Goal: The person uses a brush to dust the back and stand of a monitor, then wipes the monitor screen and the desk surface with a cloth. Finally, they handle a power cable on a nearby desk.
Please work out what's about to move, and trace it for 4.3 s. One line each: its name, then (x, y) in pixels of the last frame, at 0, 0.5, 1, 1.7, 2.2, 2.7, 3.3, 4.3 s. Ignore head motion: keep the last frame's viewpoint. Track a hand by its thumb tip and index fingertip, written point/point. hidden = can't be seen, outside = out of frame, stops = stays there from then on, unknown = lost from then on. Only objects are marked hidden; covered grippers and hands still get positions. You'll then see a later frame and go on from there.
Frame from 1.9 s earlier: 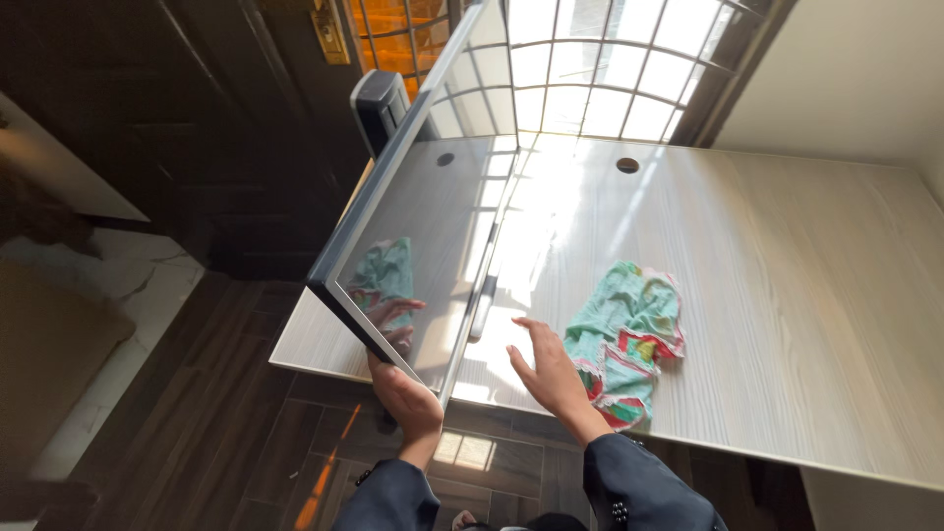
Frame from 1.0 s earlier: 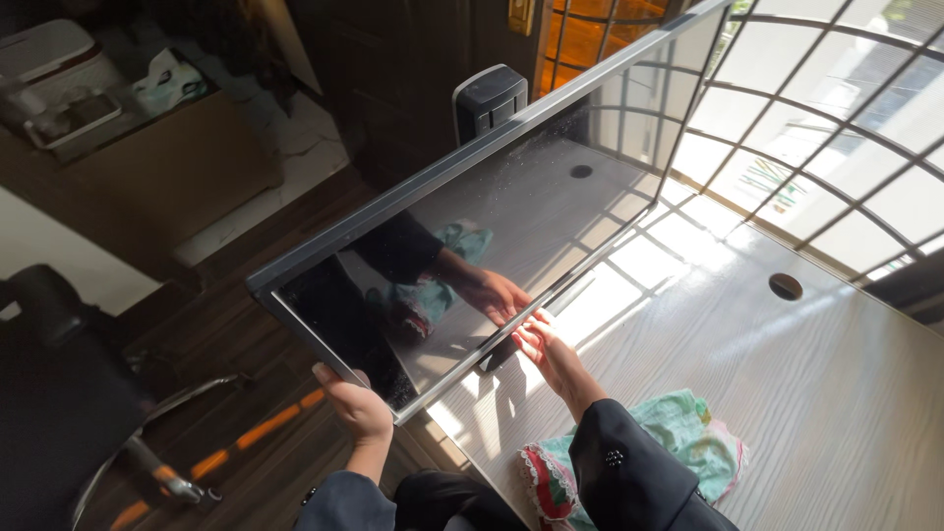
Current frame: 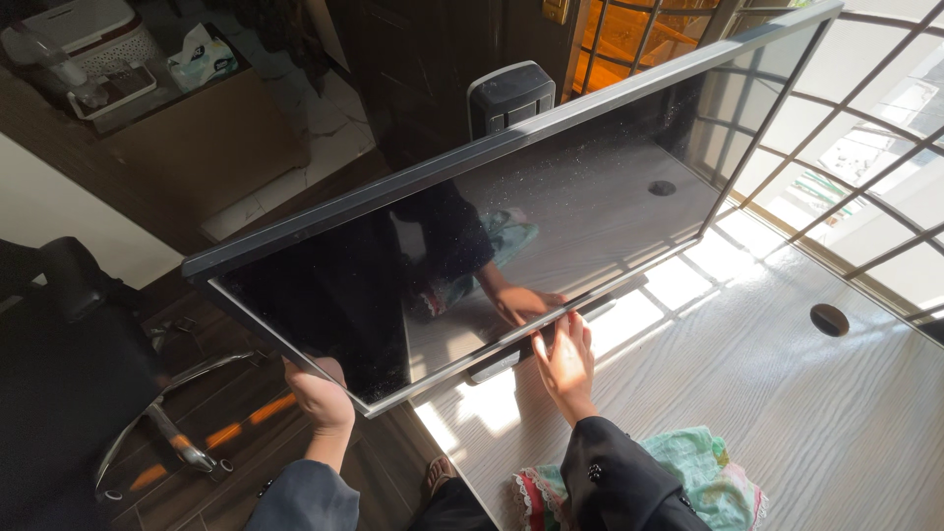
black monitor with stand: (524, 229) (533, 233) (539, 234) (645, 289) (749, 308) (787, 337) (814, 397) (844, 409)
left hand: (303, 364)/(311, 348) (288, 356)/(322, 353) (317, 360)/(315, 329) (426, 397)/(454, 367) (549, 417)/(571, 400) (637, 365)/(647, 312) (676, 341)/(707, 274) (715, 330)/(740, 287)
right hand: (535, 334)/(565, 304) (506, 331)/(533, 311) (514, 349)/(534, 322) (600, 389)/(591, 378) (646, 417)/(625, 410) (675, 442)/(659, 426) (679, 477)/(669, 456) (669, 519)/(656, 479)

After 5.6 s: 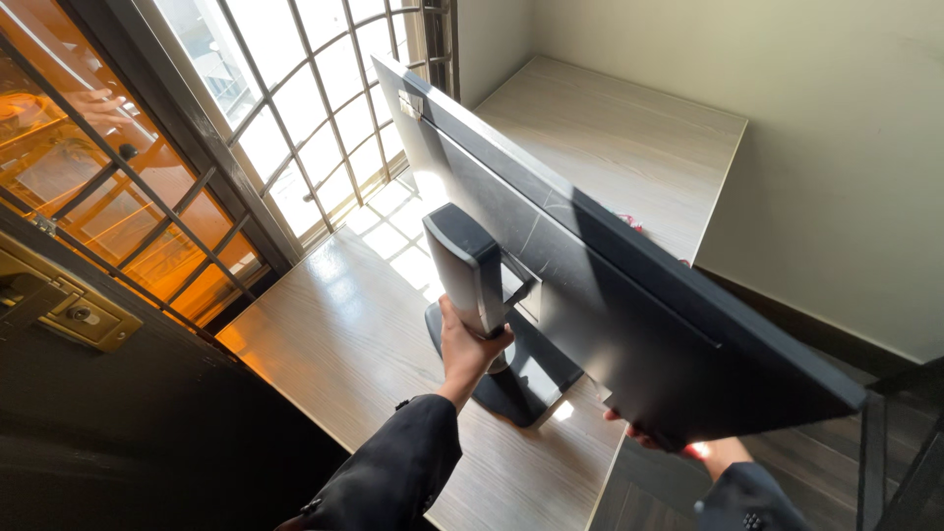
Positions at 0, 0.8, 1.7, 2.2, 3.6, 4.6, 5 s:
black monitor with stand: (558, 265) (520, 260) (457, 262) (421, 251) (376, 240) stops
left hand: (512, 330)/(462, 298) (478, 316)/(452, 278) (434, 316)/(416, 270) (405, 309)/(389, 280) (367, 299)/(367, 271) (365, 298)/(356, 276) (366, 294)/(355, 268)
right hand: (625, 392)/(611, 405) (585, 417)/(562, 411) (521, 411)/(504, 411) (484, 408)/(473, 412) (432, 386)/(435, 402) (441, 376)/(443, 391) (441, 375)/(435, 396)

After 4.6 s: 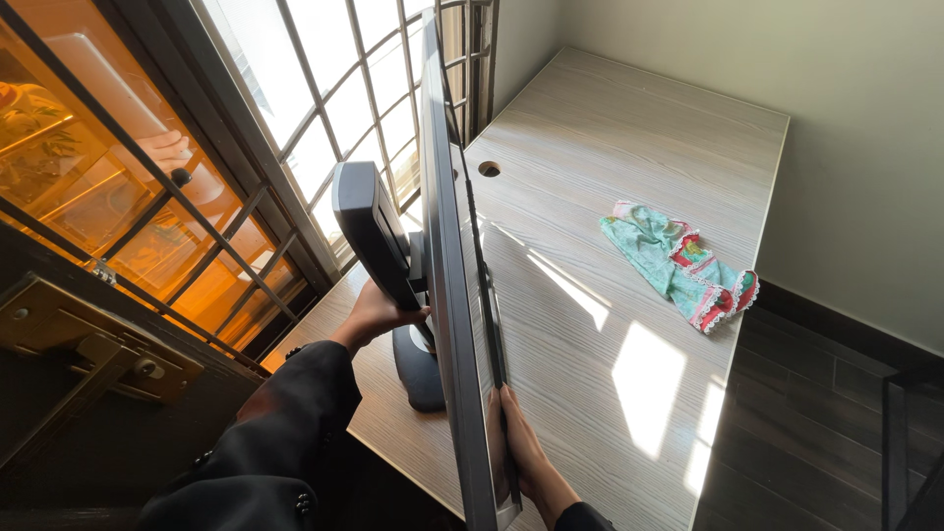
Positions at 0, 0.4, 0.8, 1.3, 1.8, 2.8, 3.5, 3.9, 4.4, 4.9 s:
black monitor with stand: (454, 265) (453, 266) (446, 261) (446, 261) (445, 288) stops
mint green cloth with red trim: (679, 263) (679, 263) (679, 263) (679, 263) (679, 263) (679, 263) (679, 263) (679, 263) (679, 263) (675, 240)
left hand: (429, 317)/(415, 294) (429, 314)/(411, 285) (429, 302)/(411, 291) (433, 336)/(390, 298) (437, 424)/(431, 399) (495, 500)/(461, 454) (613, 479)/(585, 435) (616, 468)/(583, 426) (591, 406)/(560, 377) (552, 379)/(520, 357)
right hand: (508, 393)/(501, 405) (508, 392)/(495, 410) (504, 399)/(476, 419) (512, 404)/(480, 421) (515, 414)/(488, 417) (592, 489)/(568, 469) (714, 459)/(685, 446) (722, 434)/(693, 425) (655, 366)/(637, 361) (646, 284)/(645, 259)

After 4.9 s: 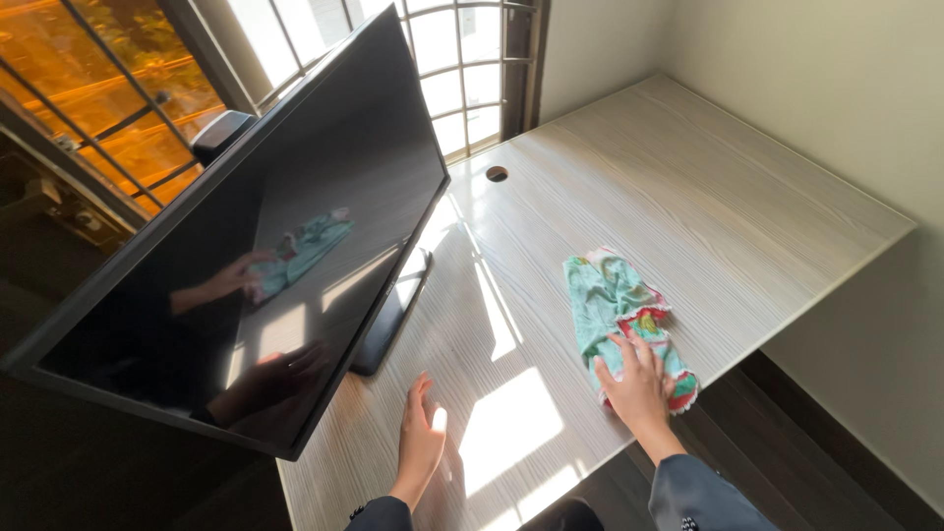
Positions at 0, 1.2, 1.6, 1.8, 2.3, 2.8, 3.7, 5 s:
mint green cloth with red trim: (627, 324) (558, 306) (409, 434) (404, 473) (451, 424) (489, 425) (496, 443) (619, 266)
left hand: (441, 412)/(423, 375) (385, 494)/(351, 478) (368, 526)/(335, 510) outside/(331, 514) outside/(344, 508) (392, 522)/(363, 489) (409, 498)/(372, 469) (449, 431)/(414, 407)
right hand: (595, 364)/(611, 336) (524, 334)/(525, 298) (405, 485)/(382, 441) (417, 527)/(383, 490) (438, 481)/(441, 432) (481, 461)/(478, 426) (497, 482)/(491, 446) (591, 295)/(589, 262)

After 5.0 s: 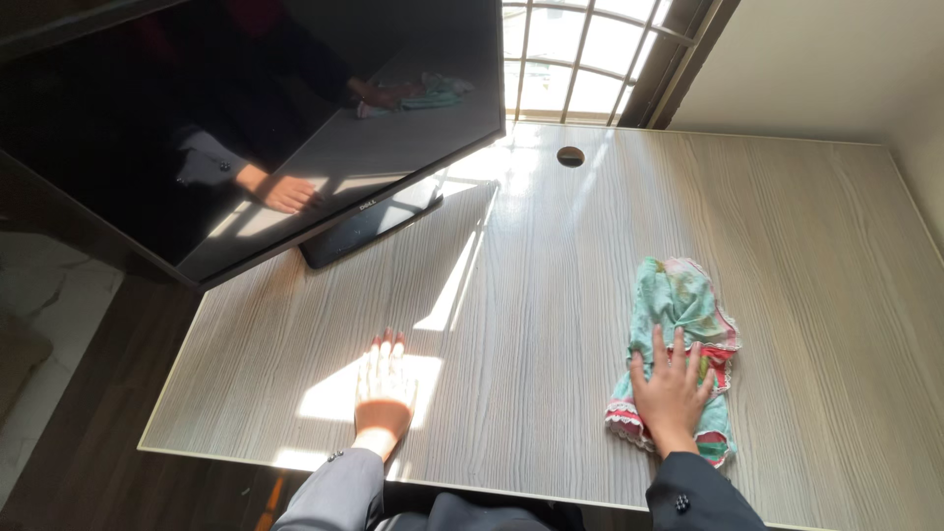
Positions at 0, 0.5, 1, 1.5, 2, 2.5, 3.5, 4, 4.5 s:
mint green cloth with red trim: (677, 351) (504, 391) (548, 287) (519, 262) (512, 240) (654, 206) (627, 295) (596, 328) (598, 401)
left hand: (410, 377)/(395, 337) (422, 366)/(406, 339) (410, 297)/(396, 268) (432, 265)/(411, 233) (459, 256)/(446, 225) (456, 258)/(440, 224) (456, 340)/(443, 310) (457, 358)/(443, 321) (469, 384)/(465, 341)
right hand: (632, 359)/(656, 326) (469, 424)/(465, 379) (504, 305)/(514, 263) (482, 273)/(488, 240) (473, 237)/(475, 210) (618, 207)/(639, 178) (590, 302)/(605, 266) (552, 335)/(569, 295) (555, 401)/(575, 364)

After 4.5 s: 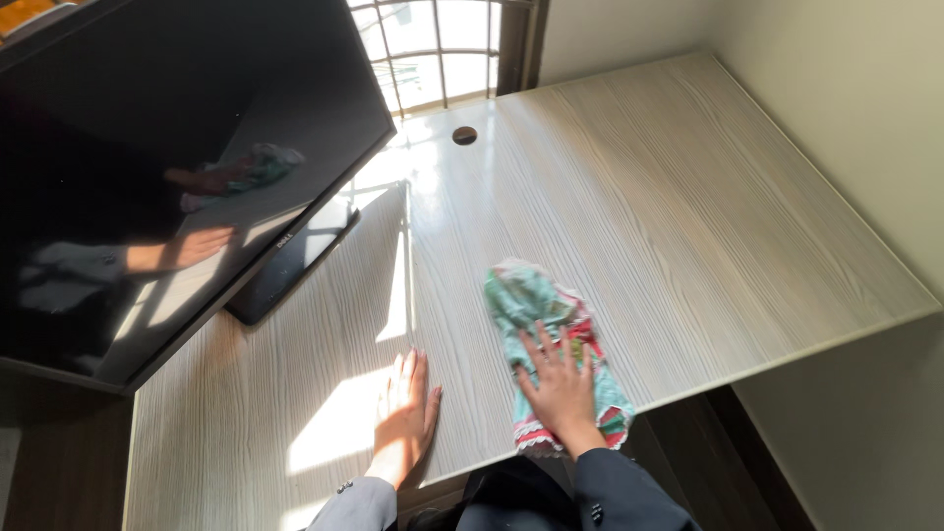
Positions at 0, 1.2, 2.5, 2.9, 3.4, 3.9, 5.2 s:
mint green cloth with red trim: (553, 354) outside outside hidden hidden hidden hidden
left hand: (437, 392)/(418, 355) outside unknown
right hand: (518, 371)/(521, 331) outside unknown

